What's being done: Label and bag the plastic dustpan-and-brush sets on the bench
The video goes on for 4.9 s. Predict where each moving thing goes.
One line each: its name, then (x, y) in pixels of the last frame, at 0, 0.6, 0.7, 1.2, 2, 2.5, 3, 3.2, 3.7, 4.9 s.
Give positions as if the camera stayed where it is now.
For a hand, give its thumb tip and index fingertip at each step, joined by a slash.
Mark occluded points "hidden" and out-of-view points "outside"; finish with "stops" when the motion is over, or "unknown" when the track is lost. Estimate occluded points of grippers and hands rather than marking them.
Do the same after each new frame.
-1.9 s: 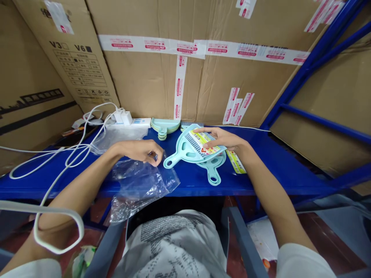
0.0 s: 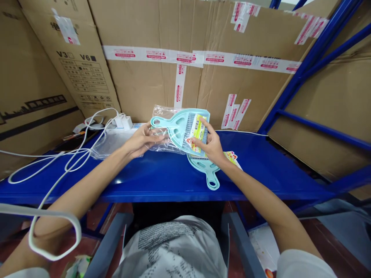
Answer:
light blue dustpan-and-brush set with label: (185, 130) (184, 137) (183, 137) (183, 137) (185, 136) (187, 140) (184, 137) (184, 138) (185, 145) (183, 137)
clear plastic bag: (176, 130) (172, 139) (173, 138) (174, 139) (178, 139) (182, 143) (187, 139) (188, 140) (188, 147) (187, 140)
left hand: (167, 139)/(165, 125) (162, 127)/(167, 127) (162, 127)/(167, 128) (162, 130)/(168, 129) (160, 128)/(167, 129) (163, 132)/(171, 137) (158, 128)/(167, 132) (159, 128)/(167, 133) (161, 129)/(169, 135) (158, 126)/(166, 132)
right hand: (190, 141)/(199, 115) (191, 146)/(189, 123) (191, 145)/(190, 122) (191, 148)/(191, 123) (205, 125)/(202, 124) (200, 133)/(199, 128) (206, 129)/(209, 122) (202, 132)/(202, 129) (199, 145)/(191, 138) (201, 131)/(200, 126)

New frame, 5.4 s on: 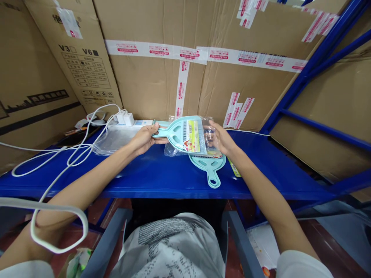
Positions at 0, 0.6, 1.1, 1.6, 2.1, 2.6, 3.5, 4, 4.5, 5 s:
light blue dustpan-and-brush set with label: (184, 134) (215, 122) (218, 133) (212, 135) (213, 134) (218, 133) stops
light blue dustpan-and-brush set with label: (209, 164) (209, 164) (209, 164) (209, 164) (209, 164) (209, 164) (209, 164) (209, 164) (199, 161) (189, 157)
clear plastic bag: (189, 137) (216, 123) (218, 133) (212, 134) (213, 133) (218, 133) stops
left hand: (161, 123)/(168, 129) (158, 116)/(171, 128) (162, 120)/(171, 134) (164, 122)/(171, 137) (165, 123)/(170, 137) (163, 144)/(164, 134) (165, 140)/(168, 136) (165, 136)/(168, 135) (170, 139)/(172, 140) (172, 165)/(175, 151)
right hand: (207, 122)/(203, 128) (228, 121)/(225, 114) (221, 127)/(217, 125) (221, 147)/(220, 139) (221, 146)/(216, 142) (219, 141)/(216, 136) (191, 142)/(188, 134) (218, 169)/(199, 142) unknown

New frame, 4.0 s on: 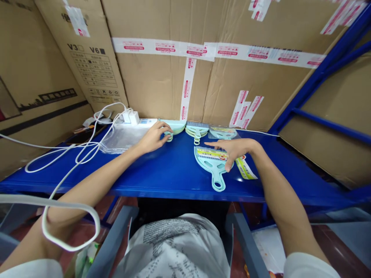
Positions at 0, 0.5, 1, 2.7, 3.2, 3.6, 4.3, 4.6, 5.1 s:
light blue dustpan-and-brush set with label: (212, 161) (204, 159) (195, 158) (196, 132) (200, 131) (202, 125) (208, 144) (198, 161) (184, 173)
clear plastic bag: hidden hidden (128, 138) (136, 136) (138, 142) (142, 148) (162, 185) (163, 180) (159, 204)
left hand: (171, 135)/(173, 134) (176, 139)/(177, 140) (177, 166)/(180, 150) (139, 140)/(131, 135) unknown

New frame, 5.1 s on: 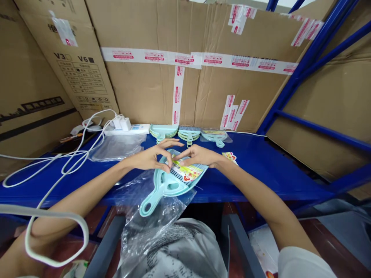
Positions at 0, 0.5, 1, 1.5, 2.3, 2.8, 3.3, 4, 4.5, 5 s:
light blue dustpan-and-brush set with label: (175, 176) (170, 166) (164, 180) (178, 136) (182, 134) (180, 133) (180, 136) (181, 138) stops
clear plastic bag: (152, 210) (143, 200) (151, 190) (159, 139) (173, 134) (172, 132) (173, 137) (174, 138) stops
left hand: (172, 173)/(171, 169) (152, 169)/(156, 165) (169, 167)/(168, 164) (132, 110)/(143, 123) (156, 123)/(161, 129) (157, 125)/(161, 129) (157, 132)/(163, 132) stops
right hand: (180, 166)/(172, 160) (173, 162)/(171, 154) (170, 169)/(165, 160) (188, 136)/(188, 126) (189, 136)/(191, 122) (184, 144)/(190, 120) (185, 142)/(189, 123) (185, 141)/(189, 123) (183, 143)/(187, 127) (197, 131)/(194, 126)

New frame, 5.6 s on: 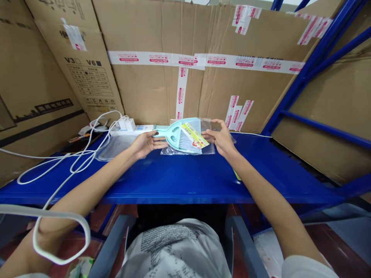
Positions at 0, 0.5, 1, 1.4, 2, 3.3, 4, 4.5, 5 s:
light blue dustpan-and-brush set with label: (183, 136) (183, 137) (185, 140) (184, 141) (184, 140) (183, 137) (195, 134) (226, 131) (216, 134)
clear plastic bag: (188, 137) (188, 139) (187, 143) (187, 143) (187, 142) (188, 140) (201, 134) (227, 131) (217, 133)
left hand: (156, 132)/(162, 132) (157, 132)/(164, 131) (159, 133)/(165, 134) (159, 134)/(165, 134) (160, 133)/(165, 135) (159, 132)/(165, 133) (167, 134)/(173, 135) (169, 135)/(173, 138) (169, 136)/(172, 139)
right hand: (204, 130)/(212, 123) (198, 135)/(201, 132) (195, 141)/(202, 136) (194, 143)/(198, 137) (195, 144)/(190, 140) (202, 126)/(213, 127) (209, 130)/(209, 125) (224, 123)/(221, 123) (217, 135)/(217, 132)

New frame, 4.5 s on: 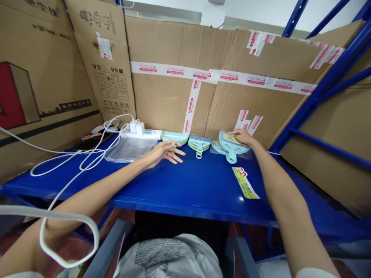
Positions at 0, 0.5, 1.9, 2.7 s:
light blue dustpan-and-brush set with label: (233, 144) (224, 146) stops
clear plastic bag: (234, 144) (225, 145) stops
light blue dustpan: (174, 137) (174, 137) (174, 134) (209, 169)
light green dustpan: hidden hidden (176, 140) (232, 178)
left hand: (177, 143)/(181, 146) (177, 144)/(180, 147) (170, 141)/(168, 143) (218, 207)/(215, 205)
right hand: (231, 136)/(228, 135) (224, 147)/(224, 144) (230, 138)/(227, 140) (220, 142)/(219, 143)

